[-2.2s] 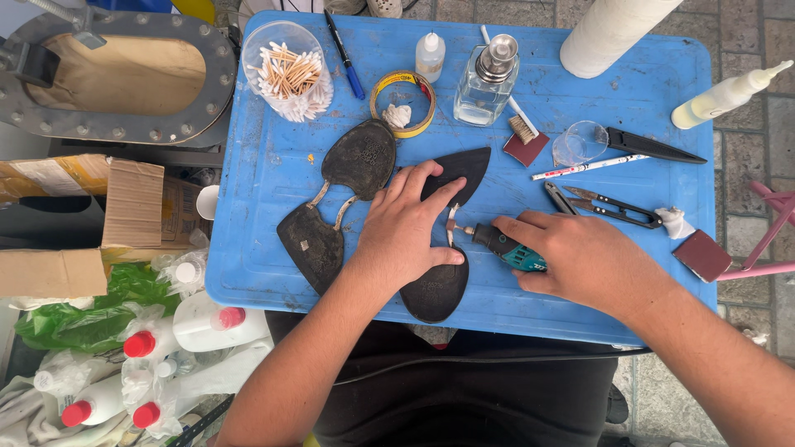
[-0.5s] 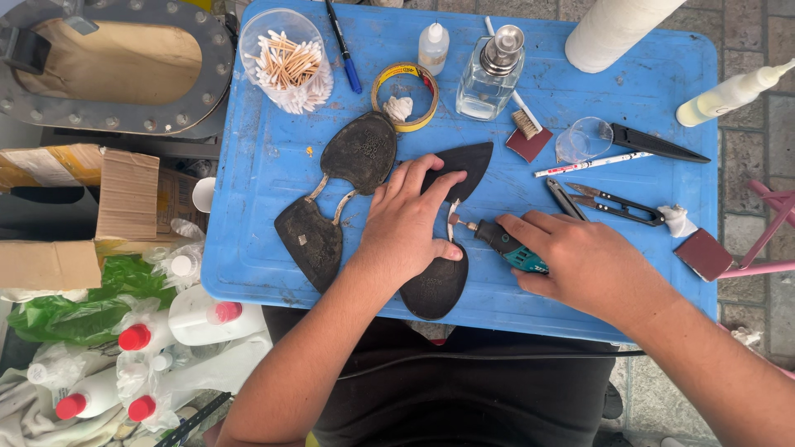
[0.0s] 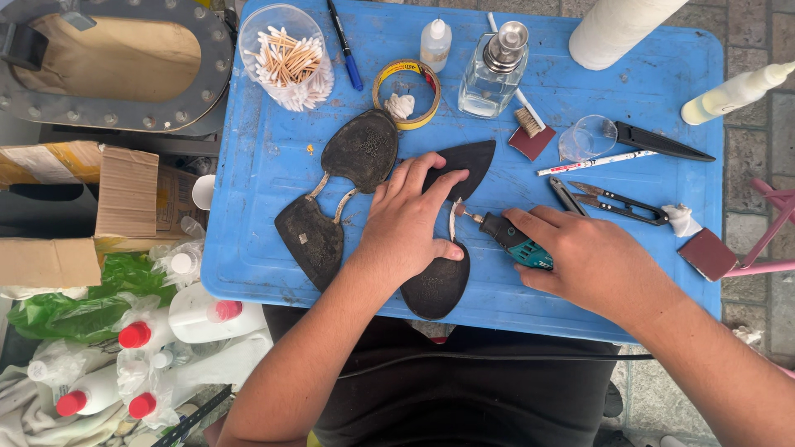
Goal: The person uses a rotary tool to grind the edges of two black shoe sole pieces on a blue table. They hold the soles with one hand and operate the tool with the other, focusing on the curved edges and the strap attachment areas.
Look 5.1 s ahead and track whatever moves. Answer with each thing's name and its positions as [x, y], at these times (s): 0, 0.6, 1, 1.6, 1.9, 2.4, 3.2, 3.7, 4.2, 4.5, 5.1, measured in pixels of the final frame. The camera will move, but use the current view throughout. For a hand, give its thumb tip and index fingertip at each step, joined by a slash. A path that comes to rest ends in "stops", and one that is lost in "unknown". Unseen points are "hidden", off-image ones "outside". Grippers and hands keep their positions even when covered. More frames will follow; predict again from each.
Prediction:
teal and black rotary tool: [527, 248] [534, 247] [525, 251] [524, 252] [524, 254] [526, 257] [540, 264] [519, 263] stops
left hand: [462, 266]/[463, 175] [463, 267]/[462, 175] [464, 267]/[464, 175] [462, 266]/[463, 176] [461, 268]/[464, 176] [459, 268]/[461, 178] [449, 286]/[475, 196] [451, 285]/[466, 199] [454, 287]/[467, 199] stops
right hand: [520, 276]/[505, 212] [518, 276]/[507, 210] [520, 276]/[506, 215] [520, 275]/[504, 214] [524, 280]/[501, 216] [529, 283]/[496, 220] [526, 294]/[508, 226] [511, 290]/[492, 224] [523, 294]/[489, 227] stops

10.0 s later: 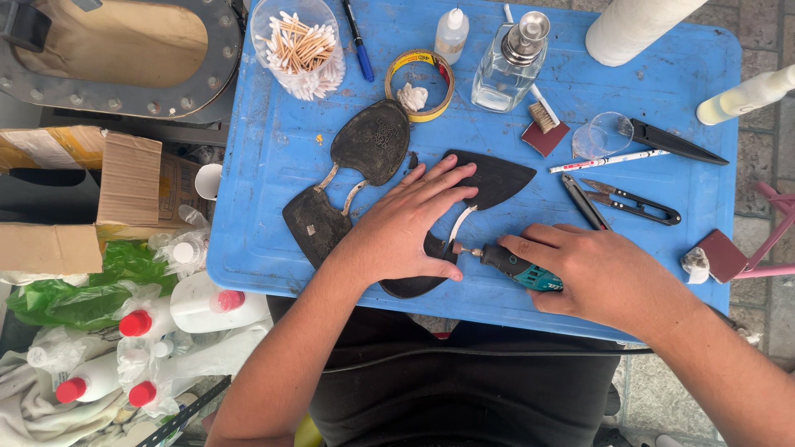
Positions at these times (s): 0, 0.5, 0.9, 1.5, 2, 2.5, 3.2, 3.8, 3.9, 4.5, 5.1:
teal and black rotary tool: [534, 273] [531, 277] [556, 273] [580, 282] [561, 285] [538, 275] stops
black shoe sole piece with white straps: [452, 227] [452, 228] [452, 226] [475, 219] stops
left hand: [457, 291]/[474, 193] [456, 300]/[473, 193] [463, 287]/[472, 190] [459, 278]/[457, 247] [445, 261]/[444, 246] [447, 265]/[441, 265] [447, 265]/[441, 266] [447, 265]/[441, 266] [447, 265]/[441, 266] [447, 265]/[440, 266] [447, 263]/[438, 271]
right hand: [538, 301]/[498, 237] [536, 302]/[498, 240] [546, 306]/[519, 236] [556, 315]/[548, 236] [539, 316]/[525, 238] [526, 307]/[501, 234] stops

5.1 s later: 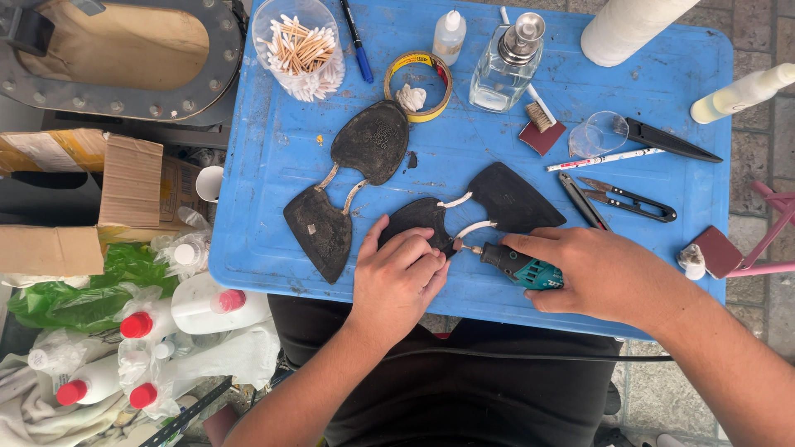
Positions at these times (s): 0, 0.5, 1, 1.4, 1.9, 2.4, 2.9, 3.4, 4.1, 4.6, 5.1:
teal and black rotary tool: [537, 271] [537, 274] [537, 275] [591, 293] [588, 291] [588, 291] [578, 286] [586, 272] [566, 261] [563, 266] [571, 264]
left hand: [446, 262]/[437, 270] [447, 263]/[436, 270] [448, 261]/[439, 264] [398, 245]/[402, 228] [405, 223]/[394, 189] [431, 224]/[420, 184] [434, 230]/[411, 259] [463, 237]/[451, 201] [477, 274]/[501, 194] stops
right hand: [531, 306]/[500, 237] [530, 308]/[499, 237] [531, 308]/[501, 236] [556, 308]/[551, 246] [588, 295]/[553, 240] [592, 297]/[553, 243] [571, 286]/[561, 240] [552, 293]/[553, 231] [537, 289]/[533, 222] [540, 297]/[528, 228] [548, 297]/[536, 225]

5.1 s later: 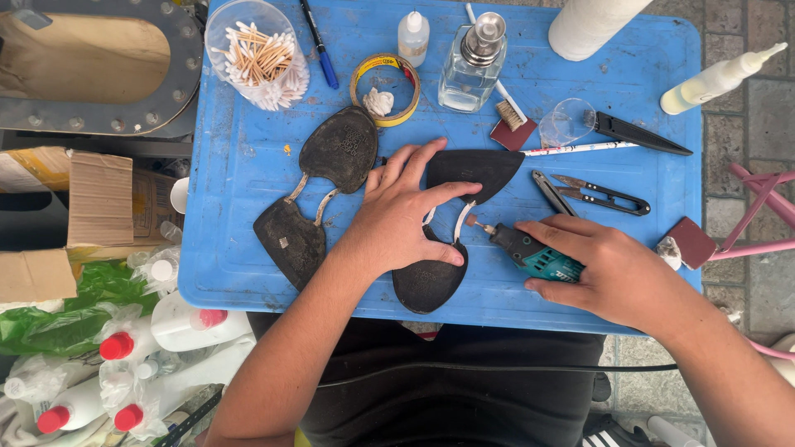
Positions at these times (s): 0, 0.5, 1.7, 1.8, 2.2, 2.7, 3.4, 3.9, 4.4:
right hand: [529, 295]/[515, 224] [522, 295]/[506, 228] [519, 294]/[503, 227] [520, 297]/[501, 229] [521, 298]/[501, 232] [522, 299]/[500, 232] [520, 284]/[518, 216] [522, 286]/[511, 221] [517, 292]/[506, 224]

